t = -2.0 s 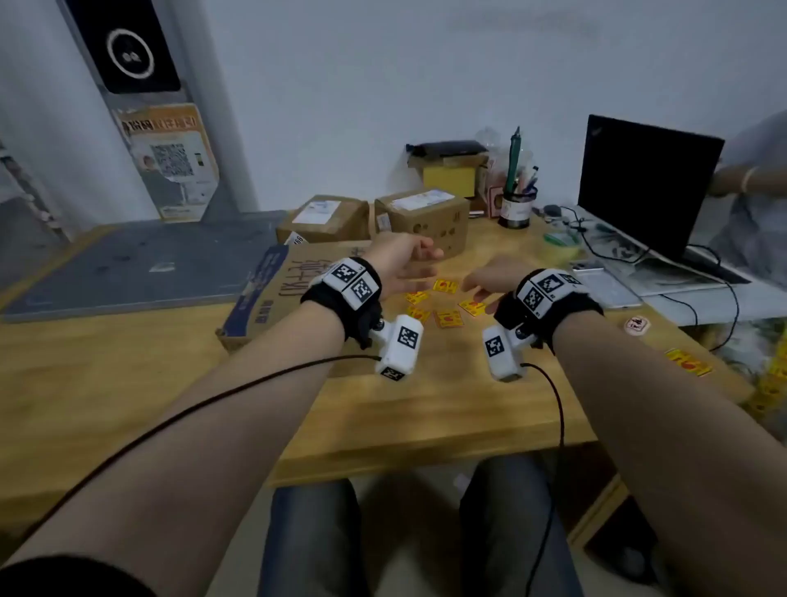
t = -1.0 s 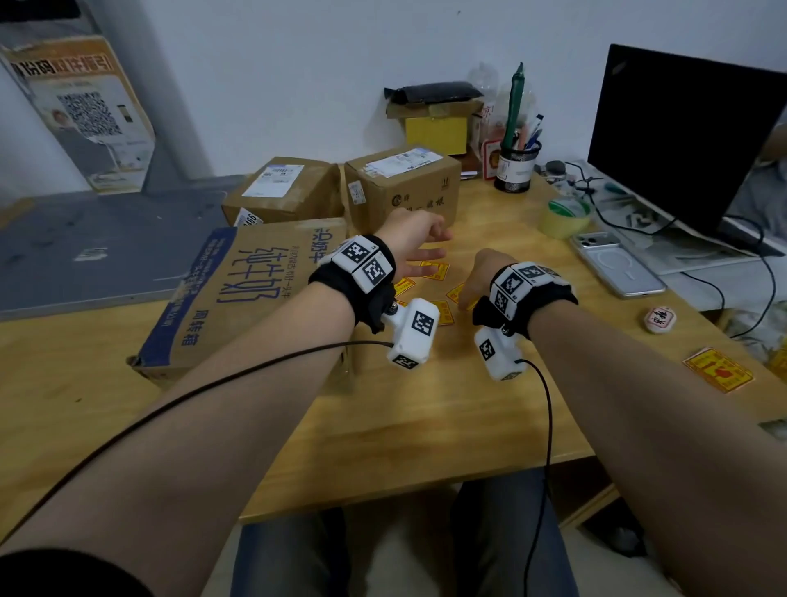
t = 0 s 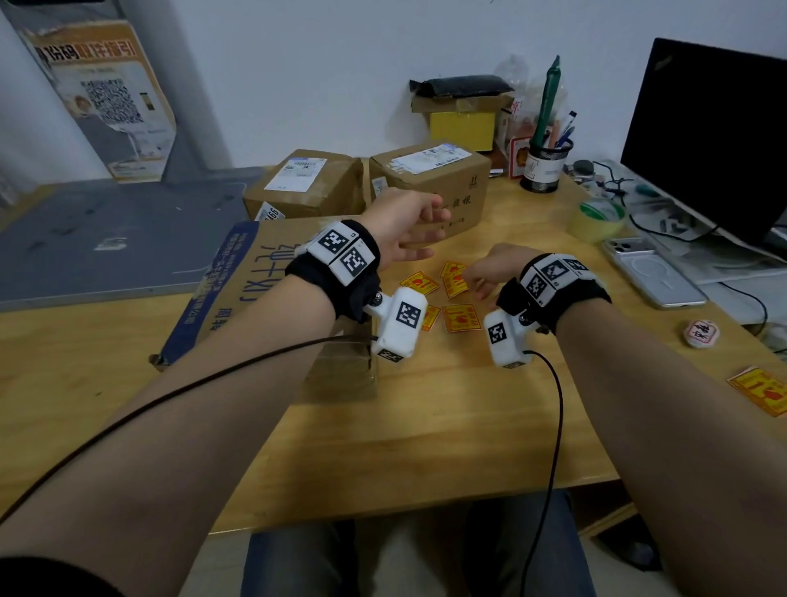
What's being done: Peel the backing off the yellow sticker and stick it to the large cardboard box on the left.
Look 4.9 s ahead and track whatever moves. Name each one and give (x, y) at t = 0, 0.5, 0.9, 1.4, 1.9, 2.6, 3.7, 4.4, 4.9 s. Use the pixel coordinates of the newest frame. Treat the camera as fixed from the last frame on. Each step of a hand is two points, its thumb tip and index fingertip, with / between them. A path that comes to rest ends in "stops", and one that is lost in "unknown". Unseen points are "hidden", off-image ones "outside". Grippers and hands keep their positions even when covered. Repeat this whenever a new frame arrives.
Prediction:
yellow fragile sticker: (455, 278) (432, 243) (382, 175) (368, 182) (360, 188) (363, 180) stops
left hand: (429, 220)/(442, 207) (417, 196)/(426, 193) (368, 172)/(384, 161) (357, 163)/(368, 164) (356, 178)/(363, 178) stops
right hand: (458, 287)/(470, 290) (437, 240)/(443, 244) (385, 175)/(390, 179) (368, 185)/(374, 181) (365, 194)/(362, 190) (366, 182)/(362, 186) stops

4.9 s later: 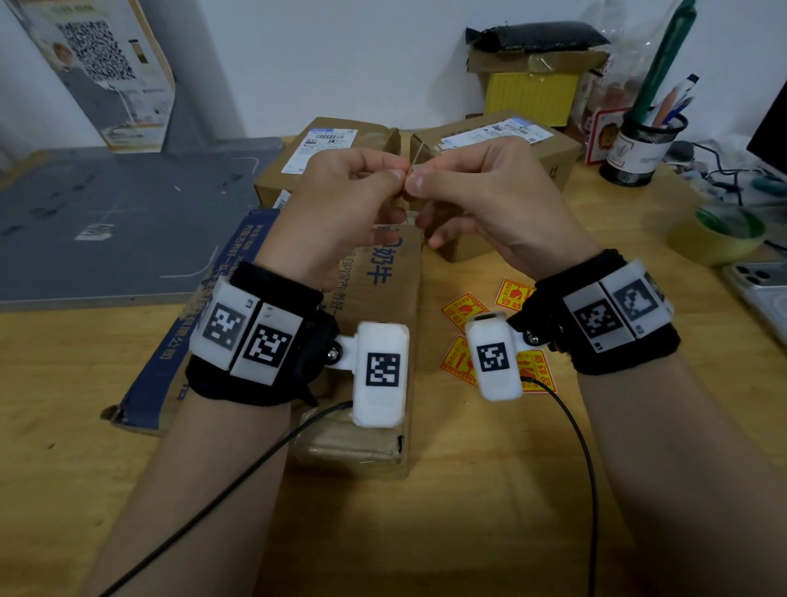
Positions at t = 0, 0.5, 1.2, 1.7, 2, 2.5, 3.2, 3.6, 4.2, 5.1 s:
yellow fragile sticker: (408, 176) (408, 175) (409, 179) (418, 173) (415, 156) (415, 152) (411, 158) (415, 163) stops
left hand: (402, 171)/(412, 171) (401, 169)/(413, 170) (405, 181)/(414, 174) (409, 175)/(421, 171) (409, 160)/(405, 151) (402, 154)/(417, 144) (400, 155)/(416, 145) (404, 158)/(419, 151) (412, 157)/(423, 163) (389, 148)/(397, 160)
right hand: (409, 189)/(408, 194) (409, 189)/(406, 193) (409, 192)/(406, 201) (419, 185)/(417, 198) (419, 173)/(424, 178) (420, 170)/(424, 160) (418, 170)/(415, 170) (421, 171)/(419, 175) (420, 178)/(420, 183) (486, 204)/(491, 212)

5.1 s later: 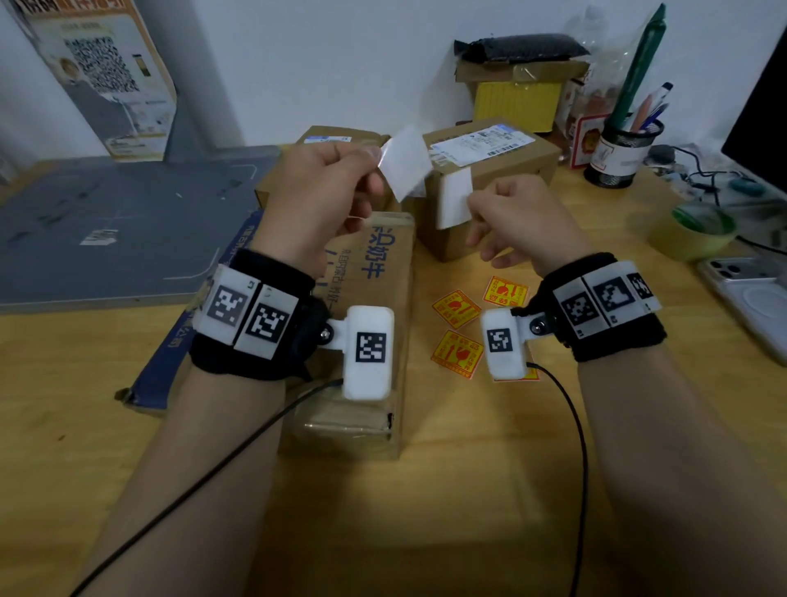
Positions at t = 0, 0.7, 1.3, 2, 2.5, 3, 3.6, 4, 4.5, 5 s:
large cardboard milk box with blue stripe: (314, 314) (314, 314) (314, 314) (314, 314) (314, 314) (316, 327) (324, 346) (318, 338) (249, 366) (249, 366)
yellow fragile sticker: (405, 163) (476, 220) (367, 274) (294, 303) (305, 279) (326, 305) (349, 299) (327, 297) (311, 320) (344, 340)
white sticker backing paper: (454, 198) (559, 296) hidden hidden (549, 326) stops
left hand: (378, 154)/(385, 164) (438, 208)/(457, 206) (335, 272)/(341, 278) (272, 271)/(280, 283) (266, 271)/(276, 282) (222, 299)/(220, 285) (218, 304)/(199, 279) (227, 317)/(212, 292) (240, 285)/(258, 291) (333, 328)/(329, 326)
right hand: (471, 204)/(474, 211) (531, 249)/(533, 262) (397, 251)/(400, 269) (326, 287)/(333, 281) (341, 279)/(346, 288) (346, 304)/(360, 319) (326, 318)/(365, 309) (322, 320)/(352, 308) (344, 291)/(346, 333) (365, 312)/(378, 335)

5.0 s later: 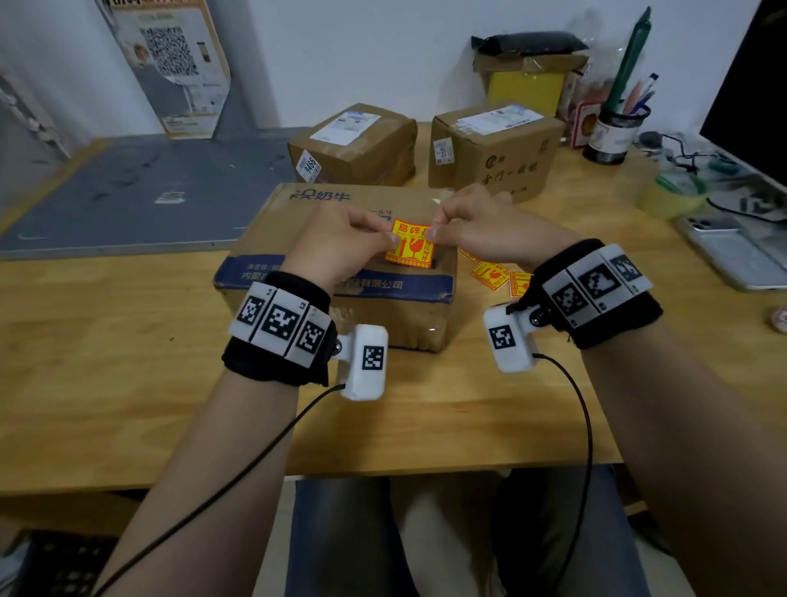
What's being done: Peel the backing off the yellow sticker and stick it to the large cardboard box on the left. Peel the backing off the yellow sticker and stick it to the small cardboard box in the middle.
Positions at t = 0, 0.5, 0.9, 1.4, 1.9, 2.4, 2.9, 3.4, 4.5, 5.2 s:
large cardboard milk box with blue stripe: (347, 256) (347, 256) (347, 256) (347, 256) (347, 256) (347, 256) (347, 256) (347, 256) (317, 188) (198, 242)
yellow fragile sticker: (411, 244) (410, 250) (411, 251) (412, 254) (411, 262) (411, 262) (411, 262) (411, 262) (401, 217) (274, 204)
left hand: (401, 238)/(400, 234) (402, 236)/(399, 239) (405, 246)/(398, 248) (414, 254)/(404, 251) (376, 246)/(387, 231) (376, 243)/(390, 234) (381, 241)/(394, 240) (392, 239)/(403, 246) (239, 249)/(200, 215) (240, 221)/(234, 189)
right hand: (423, 229)/(433, 246) (418, 231)/(432, 251) (418, 240)/(429, 246) (416, 255)/(434, 257) (423, 212)/(411, 234) (405, 240)/(403, 272) (422, 237)/(407, 264) (437, 238)/(427, 262) (418, 235)/(429, 214) (345, 202)/(332, 176)

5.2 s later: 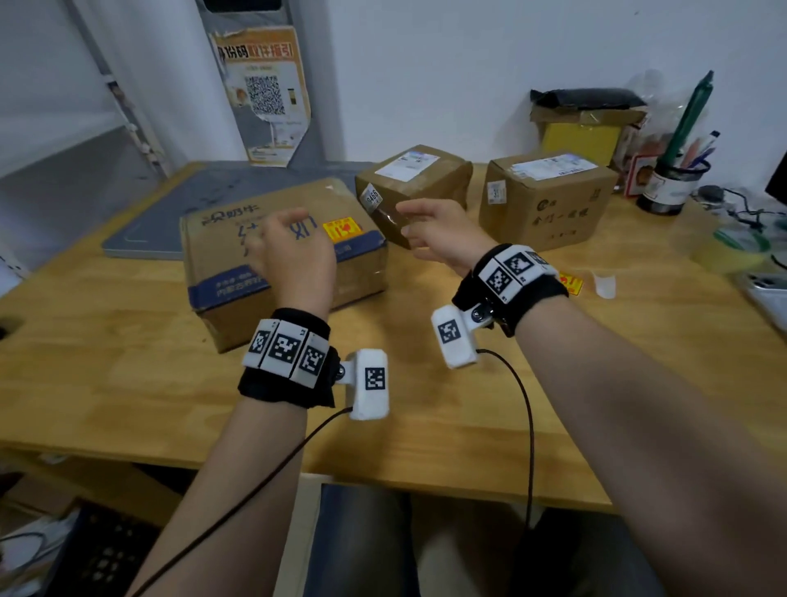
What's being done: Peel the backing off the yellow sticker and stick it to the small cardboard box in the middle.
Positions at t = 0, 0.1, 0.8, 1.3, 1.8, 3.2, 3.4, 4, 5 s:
large cardboard milk box with blue stripe: (277, 256) (255, 253) stops
small cardboard box with white shipping label: (412, 185) (412, 185) (419, 186) (415, 184) (421, 212) (461, 239) stops
yellow fragile sticker: (342, 229) (337, 227) (305, 218) stops
left hand: (315, 241)/(313, 214) (349, 237)/(362, 216) (388, 179)/(393, 174) (399, 185)/(355, 174) (403, 201)/(380, 204) (472, 246)/(460, 240) (476, 234)/(455, 233) (482, 230)/(443, 220) (530, 231)/(551, 218)
right hand: (404, 232)/(395, 208) (420, 227)/(408, 210) (454, 202)/(443, 193) (431, 200)/(436, 175) (458, 193)/(452, 200) (561, 284)/(577, 284) (561, 291)/(579, 290) (559, 296)/(583, 290) (556, 336)/(572, 316)

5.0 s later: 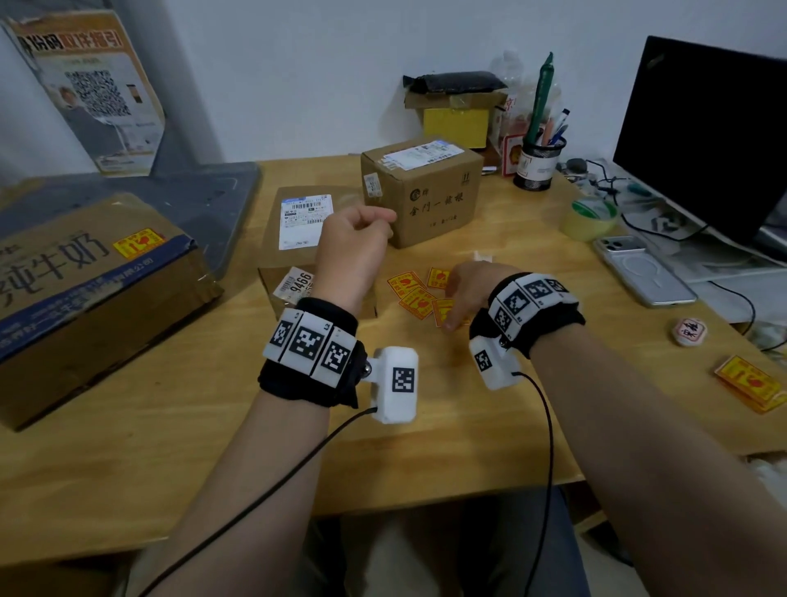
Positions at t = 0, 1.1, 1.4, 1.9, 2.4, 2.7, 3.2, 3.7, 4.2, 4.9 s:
yellow fragile sticker: (448, 313) (358, 191) (355, 209) (353, 205) (351, 192) (345, 187) (333, 178) (370, 143) (361, 171) (333, 180)
left hand: (384, 228)/(401, 212) (339, 193)/(339, 196) (324, 175)/(333, 190) (324, 182)/(333, 197) (320, 176)/(335, 190) (323, 174)/(331, 195) (317, 172)/(324, 194) (294, 162)/(307, 172) (330, 178)/(337, 157) (316, 170)/(321, 177)
right hand: (439, 326)/(456, 302) (354, 188)/(356, 183) (347, 203)/(346, 173) (345, 197)/(338, 163) (342, 183)/(338, 152) (336, 178)/(345, 157) (334, 169)/(341, 187) (387, 137)/(386, 132) (376, 156)/(372, 133) (339, 163)/(347, 177)

